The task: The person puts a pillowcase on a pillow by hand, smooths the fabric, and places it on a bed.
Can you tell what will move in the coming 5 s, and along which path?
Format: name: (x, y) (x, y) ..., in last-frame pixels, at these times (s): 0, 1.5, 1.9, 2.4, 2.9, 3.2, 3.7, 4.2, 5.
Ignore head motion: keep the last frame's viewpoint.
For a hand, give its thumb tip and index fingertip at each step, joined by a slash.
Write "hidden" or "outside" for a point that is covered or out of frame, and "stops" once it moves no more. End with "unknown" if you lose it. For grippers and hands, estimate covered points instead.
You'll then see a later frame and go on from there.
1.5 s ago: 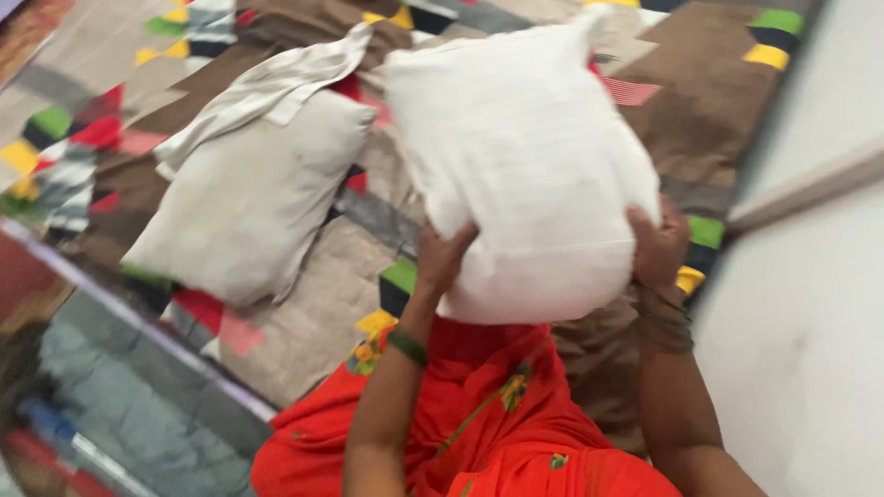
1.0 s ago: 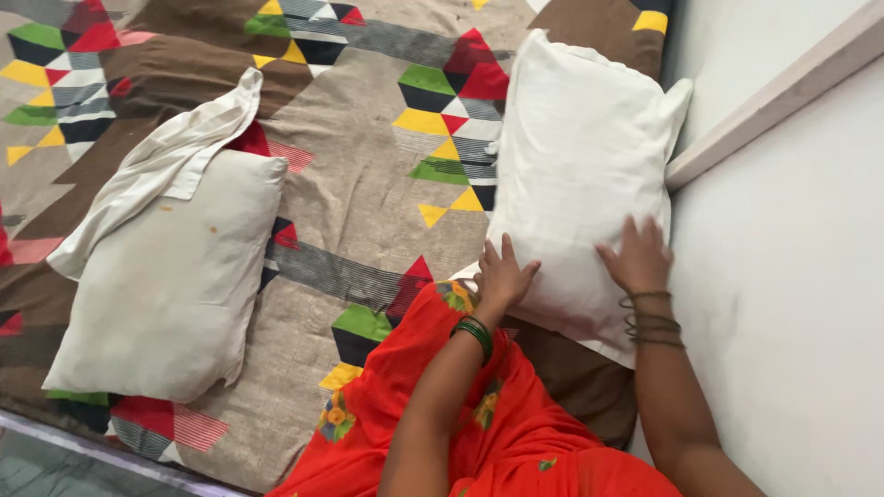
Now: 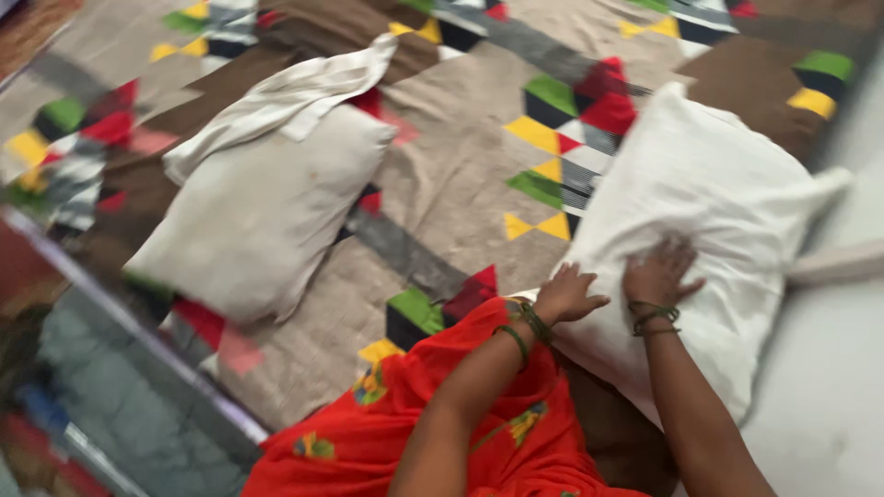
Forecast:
white covered pillow: (691, 248) (649, 258) stops
stained off-white pillow: (262, 214) (218, 362) (324, 407) outside outside outside outside (342, 363) (406, 355)
white pillowcase: (283, 99) (286, 209) (339, 347) (387, 317) (244, 392) (289, 392) (187, 278) (228, 280) (228, 280)
left hand: (603, 301)/(591, 270) (338, 322)/(317, 311) (366, 361)/(317, 340) (191, 376)/(161, 351) (113, 477)/outside (198, 431)/(157, 436) (199, 415)/(130, 418) (331, 363)/(301, 358) (446, 354)/(414, 335)
right hand: (629, 255)/(668, 236) (342, 251)/(332, 235) (404, 377)/(408, 366) (484, 319)/(456, 239) (443, 205)/(444, 164) (417, 329)/(404, 291) (281, 168)/(264, 100) (429, 294)/(460, 257) (455, 271)/(476, 246)

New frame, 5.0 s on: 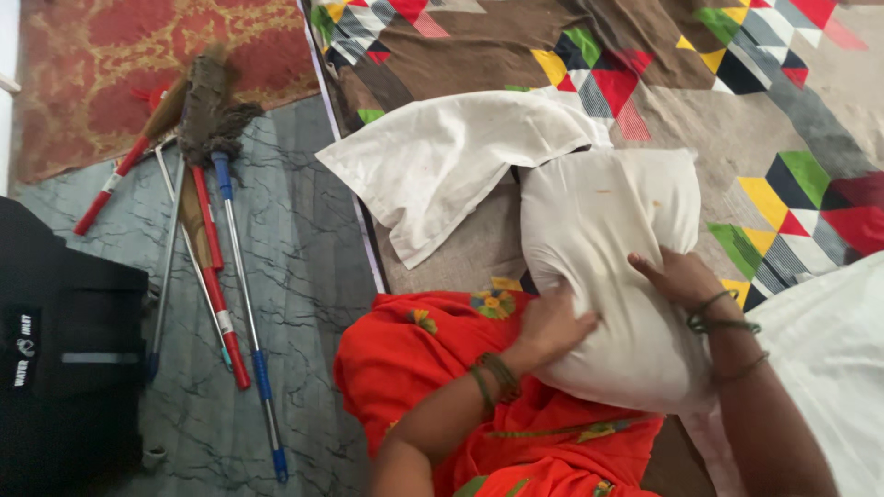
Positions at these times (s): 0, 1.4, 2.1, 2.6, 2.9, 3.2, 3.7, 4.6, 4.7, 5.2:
stained off-white pillow: (615, 276) (649, 241) (647, 233) (642, 234) (644, 229) (645, 225) (649, 230) (556, 312) (556, 309) (556, 270)
white pillowcase: (449, 155) (446, 193) (483, 189) (429, 213) (434, 217) (443, 161) (453, 184) (499, 157) (500, 156) (499, 136)
left hand: (592, 316)/(563, 286) (421, 263)/(413, 248) (431, 105)/(370, 100) (465, 255)/(437, 234) (495, 181)/(486, 186) (533, 119)/(521, 102) (486, 273)/(485, 267) (435, 231)/(441, 229) (437, 229)/(442, 228) (426, 199)/(446, 190)
right hand: (631, 259)/(653, 253) (660, 260)/(682, 259) (643, 251)/(670, 250) (640, 251)/(667, 248) (641, 252)/(663, 254) (640, 253)/(662, 254) (652, 247)/(661, 241) (599, 357)/(585, 325) (598, 353)/(584, 323) (580, 290)/(573, 272)

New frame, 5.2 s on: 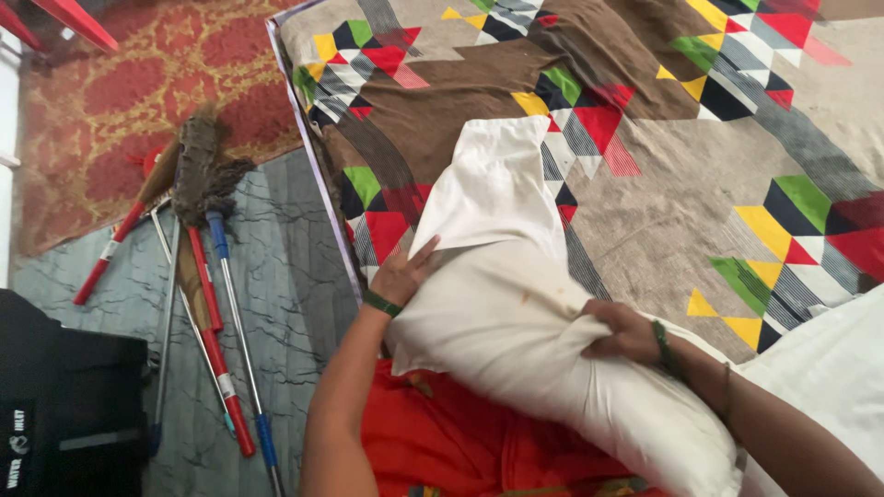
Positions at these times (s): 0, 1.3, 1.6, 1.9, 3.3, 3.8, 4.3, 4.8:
stained off-white pillow: (559, 352) (605, 391) (607, 403) (605, 416) (576, 427) (551, 426) (560, 429) (562, 417)
white pillowcase: (490, 193) (484, 266) (495, 259) (503, 269) (485, 279) (502, 280) (509, 286) (507, 295)
left hand: (421, 262)/(441, 251) (548, 227)/(542, 214) (619, 315)/(622, 306) (588, 310)/(595, 293) (612, 343)/(612, 338) (633, 383)/(636, 379) (537, 361)/(531, 332) (530, 355)/(525, 344)
right hand: (588, 354)/(579, 334) (557, 402)/(548, 380) (555, 398)/(542, 372) (567, 368)/(567, 342) (510, 390)/(505, 364) (506, 364)/(504, 336) (555, 353)/(562, 327) (579, 332)/(595, 310)

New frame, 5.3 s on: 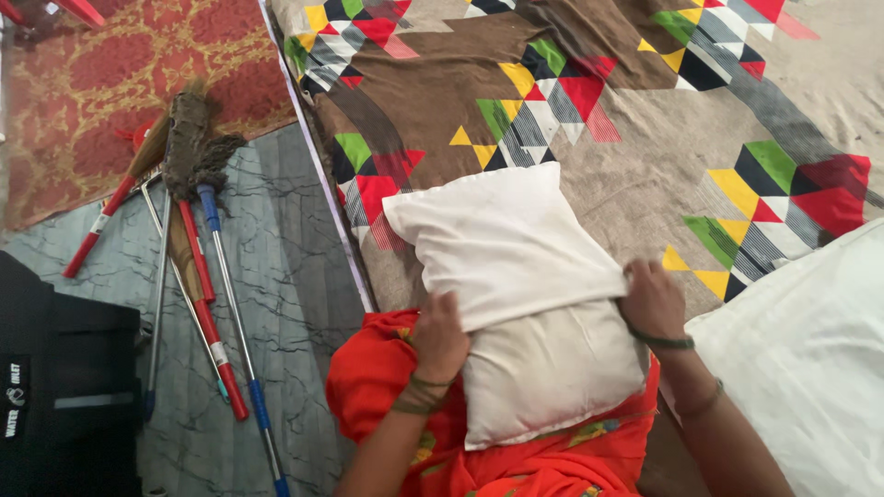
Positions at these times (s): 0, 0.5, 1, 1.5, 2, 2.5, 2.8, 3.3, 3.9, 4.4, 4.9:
stained off-white pillow: (539, 345) (535, 322) (539, 216) (542, 208) (543, 235) (538, 256) (537, 274) (559, 296) (558, 304) (518, 286) (474, 255)
white pillowcase: (497, 248) (509, 231) (541, 317) (536, 316) (555, 333) (536, 362) (517, 356) (488, 368) (477, 367) (463, 347) (474, 255)
left hand: (458, 322)/(455, 297) (427, 289)/(437, 274) (416, 219)/(405, 211) (453, 258)/(455, 238) (487, 358)/(483, 334) (492, 347)/(477, 327) (468, 333)/(457, 312) (506, 259)/(489, 245) (477, 251)/(464, 266) (451, 274)/(450, 253) (437, 176)/(448, 168)
right hand: (620, 286)/(626, 273) (641, 270)/(638, 269) (666, 212)/(668, 204) (570, 228)/(616, 159) (519, 223)/(524, 130) (531, 259)/(518, 177) (538, 285)/(504, 216) (543, 336)/(527, 326) (567, 359)/(573, 338) (535, 301)/(526, 280) (502, 172)/(500, 178)

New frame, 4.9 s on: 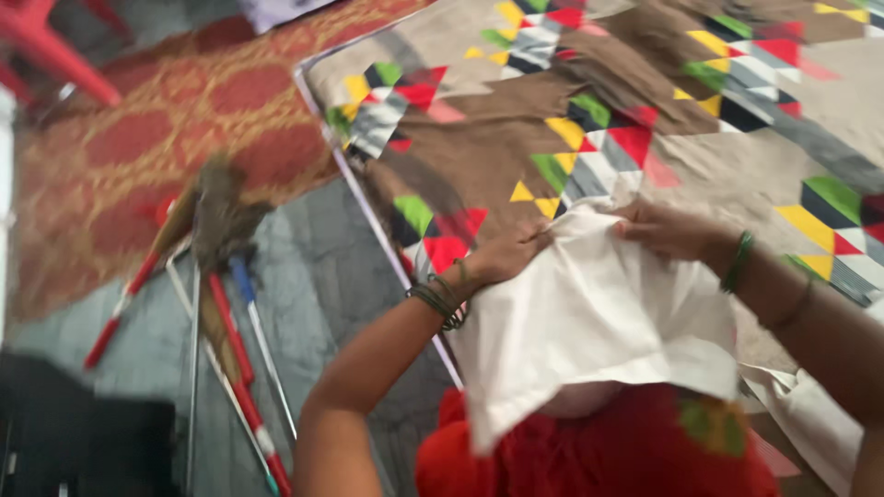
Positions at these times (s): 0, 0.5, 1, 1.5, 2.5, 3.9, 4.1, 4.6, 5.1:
stained off-white pillow: (594, 318) (578, 310) (730, 381) (581, 433) (583, 446) outside outside outside outside
white pillowcase: (594, 318) (578, 310) (730, 381) (581, 433) (583, 446) outside outside outside outside
left hand: (547, 237)/(550, 227) (569, 247)/(584, 255) (817, 287)/(779, 305) outside/(550, 474) (500, 416)/(461, 421) outside outside (529, 419)/(528, 372) (473, 382)/(480, 341)
right hand: (619, 229)/(607, 234) (664, 260)/(649, 255) (848, 311)/(843, 317) outside (688, 490)/(670, 481) outside outside (535, 435)/(538, 370) (470, 387)/(489, 332)

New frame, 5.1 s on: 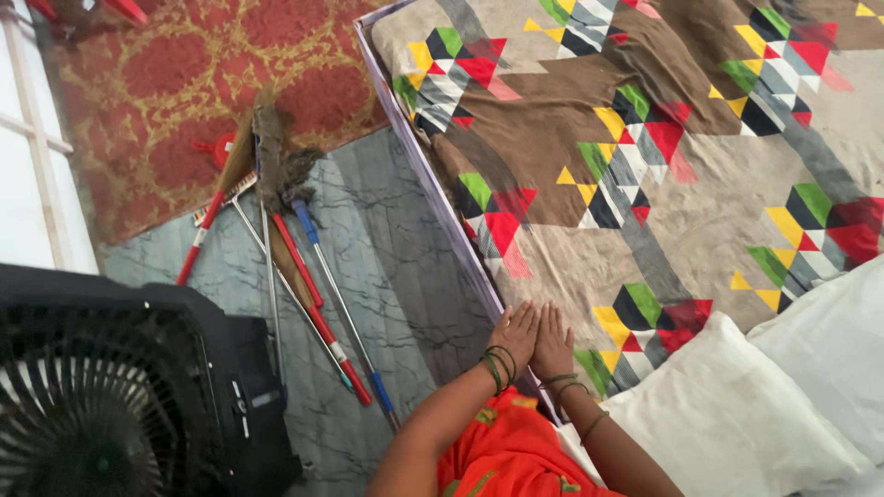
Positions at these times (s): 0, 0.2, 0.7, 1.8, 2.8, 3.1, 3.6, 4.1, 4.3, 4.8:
left hand: (531, 334)/(537, 307) (520, 314)/(527, 288) (499, 225)/(508, 201) (418, 81)/(411, 96) (410, 56)/(392, 38) (438, 86)/(421, 52) (433, 93)/(411, 60) stops
right hand: (528, 337)/(545, 302) (513, 317)/(532, 282) (499, 224)/(516, 192) (468, 136)/(453, 154) (485, 140)/(519, 157) (451, 132)/(498, 140) (450, 134)/(498, 142) (462, 118)/(500, 120) (485, 89)/(510, 82) (461, 105)/(483, 95)

